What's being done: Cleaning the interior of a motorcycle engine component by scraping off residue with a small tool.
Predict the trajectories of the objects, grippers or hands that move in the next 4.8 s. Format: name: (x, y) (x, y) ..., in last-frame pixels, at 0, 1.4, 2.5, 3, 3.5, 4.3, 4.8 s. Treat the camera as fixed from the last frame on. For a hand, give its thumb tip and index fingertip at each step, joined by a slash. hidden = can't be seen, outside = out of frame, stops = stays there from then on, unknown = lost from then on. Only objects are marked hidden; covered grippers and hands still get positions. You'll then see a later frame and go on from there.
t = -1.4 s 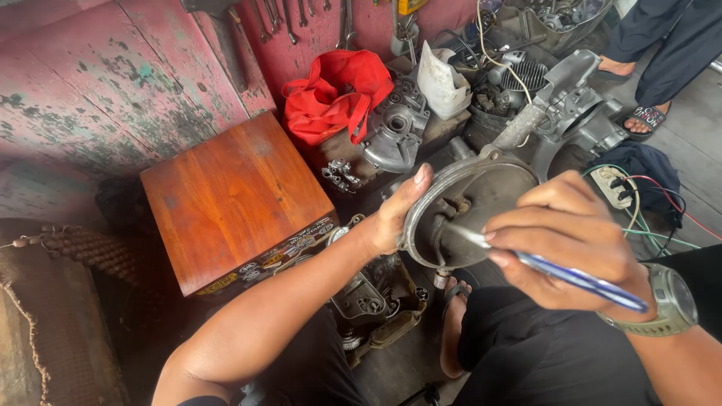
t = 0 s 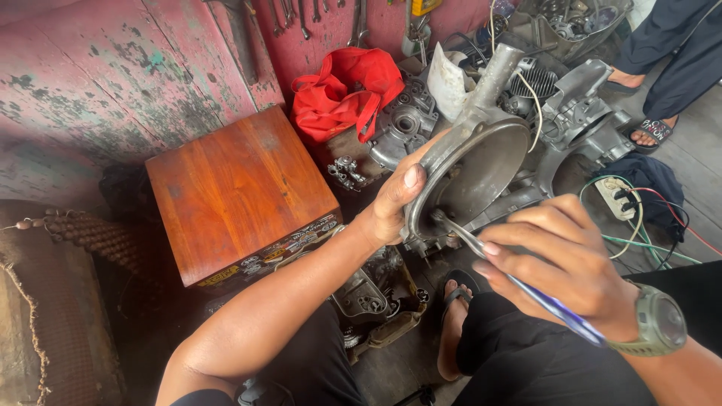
round gray metal engine cover: (468, 175) (465, 165) (466, 171) (455, 174) (445, 179) stops
blue and clear toothbrush: (516, 280) (517, 279) (558, 289) (589, 267) (537, 279) (557, 299) (557, 298)
left hand: (421, 174)/(470, 128) (421, 171)/(473, 122) (418, 179)/(478, 128) (388, 164)/(445, 143) (368, 153)/(405, 134) (367, 160)/(380, 177) (382, 153)/(423, 150)
right hand: (477, 264)/(501, 260) (479, 264)/(504, 264) (507, 268)/(543, 279) (546, 240)/(573, 248) (499, 251)/(535, 262) (512, 265)/(549, 286) (515, 263)/(548, 285)

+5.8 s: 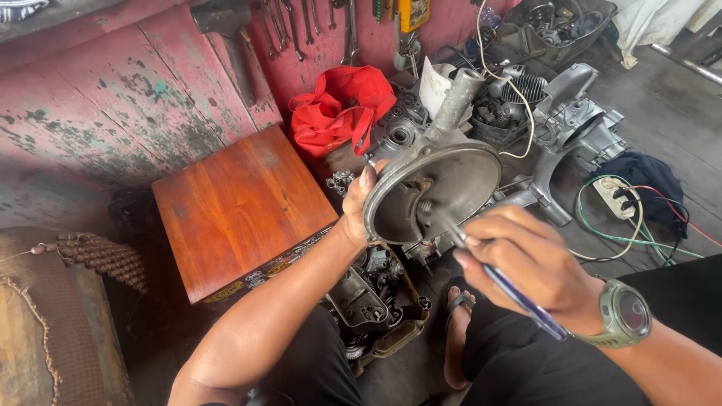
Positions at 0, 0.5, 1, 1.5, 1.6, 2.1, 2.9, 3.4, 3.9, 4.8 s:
blue and clear toothbrush: (496, 276) (494, 278) (504, 288) (501, 255) (489, 273) (523, 293) (542, 292) (531, 279) (517, 266) (485, 284)
left hand: (369, 170)/(419, 171) (366, 161)/(420, 147) (363, 153)/(406, 139) (366, 157)/(413, 144) (361, 153)/(402, 140) (375, 165)/(427, 170) (379, 179)/(440, 167) (383, 183)/(444, 174) (381, 181)/(434, 187) (392, 188)/(452, 158)
right hand: (459, 252)/(483, 261) (460, 256)/(487, 266) (473, 258)/(494, 274) (472, 235)/(502, 249) (459, 250)/(481, 263) (478, 267)/(515, 286) (500, 257)/(521, 278) (497, 245)/(515, 265) (491, 235)/(502, 253) (459, 258)/(494, 276)

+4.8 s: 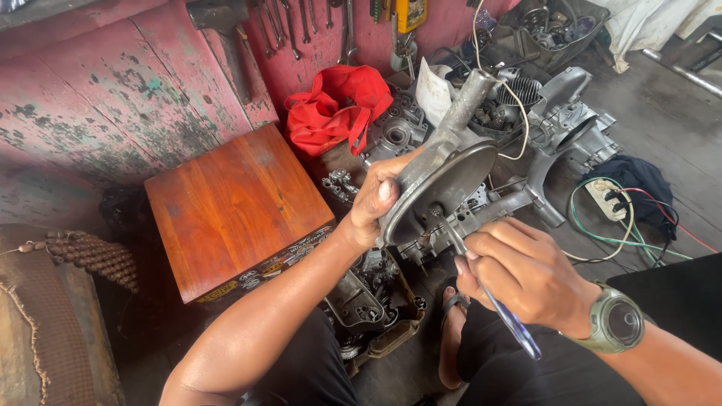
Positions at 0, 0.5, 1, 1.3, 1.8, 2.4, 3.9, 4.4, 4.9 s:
round gray metal engine cover: (438, 184) (436, 180) (436, 174) (435, 174) (434, 180) (426, 185) (432, 192) (436, 195) (444, 204)
blue and clear toothbrush: (485, 284) (482, 284) (498, 269) (506, 251) (519, 255) (525, 255) (545, 261) (554, 258) (551, 261)
left hand: (393, 187)/(452, 158) (398, 185)/(447, 162) (393, 175)/(446, 160) (394, 166)/(446, 144) (388, 167)/(439, 144) (373, 168)/(421, 158) (371, 175)/(384, 191) (371, 157)/(430, 146) (379, 157)/(433, 151)
right hand: (459, 258)/(493, 276) (463, 257)/(481, 268) (480, 245)/(497, 253) (488, 222)/(500, 238) (486, 229)/(498, 241) (497, 226)/(526, 244) (510, 234)/(533, 242) (519, 228)/(543, 239) (519, 229)/(539, 240)

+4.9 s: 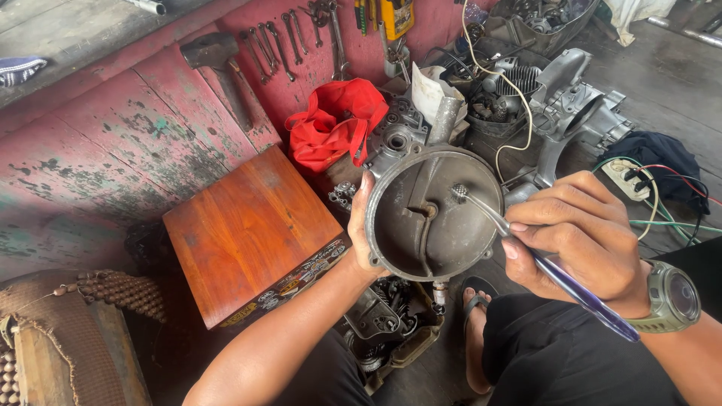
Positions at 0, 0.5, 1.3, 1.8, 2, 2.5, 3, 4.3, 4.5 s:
round gray metal engine cover: (434, 213) (440, 218) (450, 231) (448, 231) (450, 229) (450, 226) (447, 221) (437, 221) (435, 225)
blue and clear toothbrush: (541, 263) (540, 264) (513, 261) (529, 256) (531, 250) (527, 230) (552, 232) (567, 238) (573, 253)
left hand: (365, 175)/(417, 162) (377, 172)/(441, 168) (398, 177)/(454, 188) (396, 177)/(454, 190) (398, 176)/(460, 183) (397, 172)/(462, 180) (394, 170)/(462, 177) (390, 177)/(443, 180) (391, 183)/(438, 183)
right hand: (505, 234)/(528, 243) (502, 239)/(522, 240) (471, 253)/(490, 252) (487, 239)/(504, 242) (491, 226)/(521, 238) (495, 219)/(500, 213) (511, 218)/(525, 212) (527, 217)/(548, 224) (526, 233)/(545, 240)

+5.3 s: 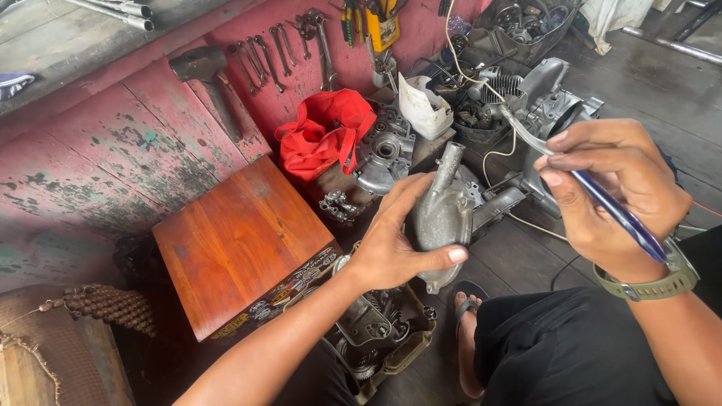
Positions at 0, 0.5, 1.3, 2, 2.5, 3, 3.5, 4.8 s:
round gray metal engine cover: (443, 220) (443, 221) (428, 208) (448, 218) (434, 204) (434, 206) (435, 209) (451, 218)
blue and clear toothbrush: (581, 178) (579, 177) (507, 225) (545, 204) (504, 259) (491, 260) (493, 263) (562, 190)
left hand: (458, 257)/(438, 177) (464, 265)/(437, 176) (472, 250)/(435, 170) (456, 244)/(433, 195) (450, 223)/(414, 187) (452, 227)/(416, 191) (453, 229)/(416, 195) (455, 238)/(427, 194)
right hand: (550, 168)/(560, 163) (544, 169)/(554, 160) (462, 220)/(464, 213) (512, 180)/(499, 156) (469, 249)/(484, 237) (459, 235)/(475, 243) (465, 242)/(484, 242) (526, 191)/(546, 174)

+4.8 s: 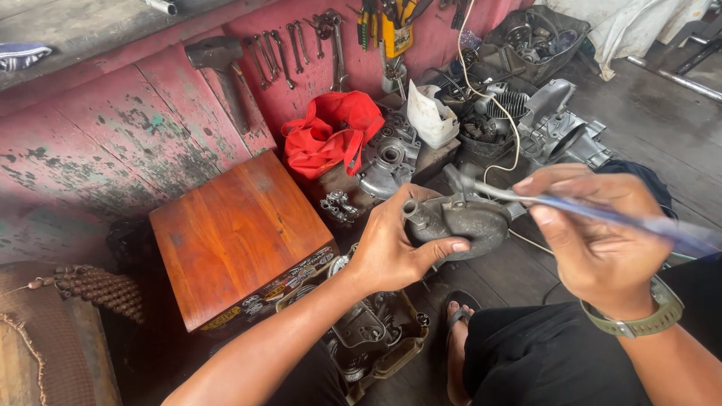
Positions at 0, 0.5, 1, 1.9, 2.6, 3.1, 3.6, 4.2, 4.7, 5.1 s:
round gray metal engine cover: (460, 226) (464, 251) (461, 249) stops
blue and clear toothbrush: (575, 206) (520, 171) (533, 166) (530, 166) (515, 168) (514, 168) (532, 162) (541, 158) (544, 162) (533, 164)
left hand: (464, 245)/(438, 201) (464, 276)/(460, 224) (462, 274)/(461, 224) (462, 278)/(460, 228) (464, 277)/(458, 228) (462, 274)/(452, 236) (463, 272)/(459, 223) (460, 257)/(459, 211) (463, 259)/(458, 220) (459, 257)/(455, 220)
right hand: (540, 204)/(561, 190) (505, 193)/(492, 167) (513, 184)/(509, 159) (508, 186)/(501, 158) (498, 193)/(488, 158) (499, 191)/(488, 151) (516, 182)/(506, 136) (521, 176)/(514, 162) (511, 186)/(509, 176) (505, 192)/(500, 167)

